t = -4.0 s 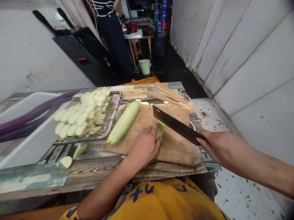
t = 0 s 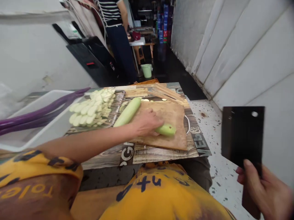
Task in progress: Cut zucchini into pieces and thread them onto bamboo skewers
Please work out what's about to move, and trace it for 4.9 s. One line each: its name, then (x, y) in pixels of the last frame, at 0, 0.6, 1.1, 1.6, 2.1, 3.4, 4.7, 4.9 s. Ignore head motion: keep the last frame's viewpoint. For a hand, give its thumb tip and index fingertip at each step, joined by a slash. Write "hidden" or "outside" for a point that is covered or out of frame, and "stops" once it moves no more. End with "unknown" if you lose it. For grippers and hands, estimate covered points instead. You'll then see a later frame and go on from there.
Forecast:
black cleaver with wooden handle: (243, 137) (192, 127) (191, 127) (186, 128) (188, 121) (179, 137) stops
shorter pale green zucchini: (161, 128) (163, 125) (163, 125) (162, 125) (161, 127) (163, 120) stops
left hand: (159, 133)/(161, 124) (169, 131)/(161, 118) (168, 130)/(161, 117) (167, 129)/(160, 119) (163, 133)/(160, 121) (157, 132)/(159, 120) (159, 131)/(162, 122) (158, 132)/(159, 120)
right hand: (245, 169)/(240, 173) (207, 141)/(211, 149) (207, 139)/(213, 149) (200, 136)/(205, 145) (207, 141)/(206, 137) (211, 159)/(198, 144) (209, 161)/(196, 145) (209, 162)/(197, 146)

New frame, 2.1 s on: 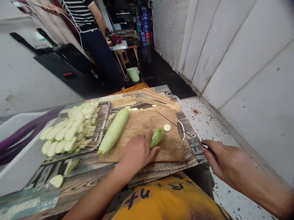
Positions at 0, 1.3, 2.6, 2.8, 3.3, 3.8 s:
black cleaver with wooden handle: (181, 130) (175, 149) (174, 149) (174, 148) (172, 145) (167, 119)
shorter pale green zucchini: (154, 140) (154, 132) (156, 130) (156, 131) (158, 129) (153, 138)
left hand: (157, 146)/(152, 132) (150, 146)/(151, 131) (152, 145)/(154, 133) (152, 145)/(151, 131) (155, 143)/(154, 133) (158, 143)/(148, 132)
right hand: (204, 151)/(202, 146) (211, 169)/(195, 154) (209, 170)/(193, 155) (209, 172)/(194, 156) (202, 164)/(190, 151) (182, 137)/(185, 144)

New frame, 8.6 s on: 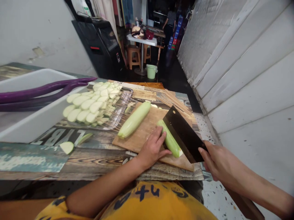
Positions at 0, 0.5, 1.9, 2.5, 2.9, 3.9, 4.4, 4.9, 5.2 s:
black cleaver with wooden handle: (184, 134) (182, 134) (227, 145) (227, 155) (226, 154) (223, 154) (225, 155) (224, 155) (212, 151)
shorter pale green zucchini: (170, 139) (169, 139) (175, 139) (157, 116) (158, 117) (158, 121) stops
longer pale green zucchini: (135, 120) (135, 120) (135, 120) (135, 120) (135, 120) (135, 120) (140, 120) (149, 125) (171, 147)
lengthwise zucchini half: hidden hidden hidden (170, 135) (174, 138) (166, 119) stops
left hand: (170, 153)/(168, 132) (170, 153)/(167, 133) (166, 145)/(171, 134) (160, 116)/(152, 112) (173, 136)/(180, 135) (163, 118)/(158, 114) (150, 115)/(138, 108) (163, 119)/(157, 105) (174, 156)/(180, 135)
right hand: (199, 149)/(200, 154) (196, 146)/(198, 153) (233, 165)/(234, 177) (233, 177)/(227, 188) (232, 178)/(228, 189) (229, 177)/(222, 186) (228, 180)/(224, 191) (229, 178)/(224, 189) (223, 178)/(223, 187)

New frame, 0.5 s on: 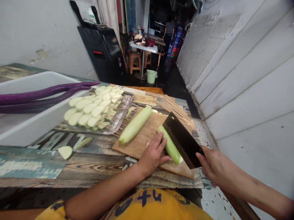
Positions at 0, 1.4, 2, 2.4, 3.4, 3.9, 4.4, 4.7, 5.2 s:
black cleaver with wooden handle: (183, 140) (226, 152) (226, 162) (225, 161) (222, 161) (224, 163) (223, 162) (212, 158) (208, 163)
shorter pale green zucchini: (170, 145) (175, 145) (158, 121) (158, 123) (158, 126) stops
longer pale green zucchini: (136, 125) (136, 125) (136, 125) (136, 125) (136, 125) (140, 125) (151, 130) (172, 153) (171, 154)
lengthwise zucchini half: hidden hidden (170, 140) (174, 144) (166, 124) stops
left hand: (171, 159)/(168, 139) (166, 151)/(171, 140) (161, 121)/(152, 117) (173, 141)/(180, 141) (164, 123)/(158, 120) (151, 121)/(139, 112) (165, 125)/(159, 111) (175, 162)/(180, 141) (172, 164)/(178, 143)
right hand: (197, 153)/(199, 160) (232, 173)/(233, 185) (232, 185)/(227, 196) (232, 185)/(227, 197) (228, 185)/(222, 194) (228, 188)/(224, 200) (228, 186)/(223, 197) (223, 186)/(223, 195) (225, 187)/(225, 194)

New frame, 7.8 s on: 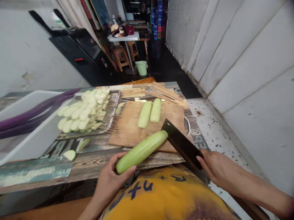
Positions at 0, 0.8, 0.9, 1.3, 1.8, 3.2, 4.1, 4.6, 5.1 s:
black cleaver with wooden handle: (182, 144) (198, 123) (199, 125) (206, 130) (208, 131) (225, 138) (243, 143) hidden hidden
longer pale green zucchini: (142, 152) (141, 136) (142, 137) (150, 136) (156, 136) (156, 136) (156, 136) (157, 160) (158, 138)
left hand: (134, 165)/(127, 155) (128, 146)/(123, 138) (128, 146)/(122, 138) (141, 148)/(144, 139) (166, 136)/(169, 123) (181, 147)/(180, 144) (196, 104)/(193, 98) (143, 173)/(147, 152) (148, 143)/(153, 129)
right hand: (198, 155)/(201, 164) (216, 145)/(220, 155) (216, 147)/(221, 156) (219, 152)/(222, 162) (219, 152)/(221, 162) (231, 158)/(231, 168) (245, 161)/(240, 168) unknown

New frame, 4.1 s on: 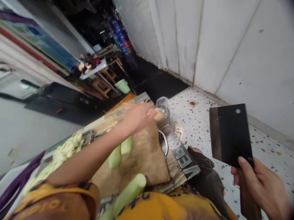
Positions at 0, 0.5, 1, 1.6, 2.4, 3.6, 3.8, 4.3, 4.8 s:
black cleaver with wooden handle: (231, 136) hidden hidden (104, 170) (107, 177) (111, 168) (112, 167) (115, 170) (115, 171)
longer pale green zucchini: (126, 197) (129, 207) (124, 176) (116, 186) (117, 184) (118, 183) (117, 182) (117, 182) (114, 185)
left hand: (157, 114)/(155, 107) outside/(120, 198) (121, 183)/(121, 165) (123, 192)/(113, 181) (128, 190)/(112, 178) (127, 189)/(114, 178) (127, 189)/(115, 179) (128, 189)/(114, 181) (128, 193)/(115, 184)

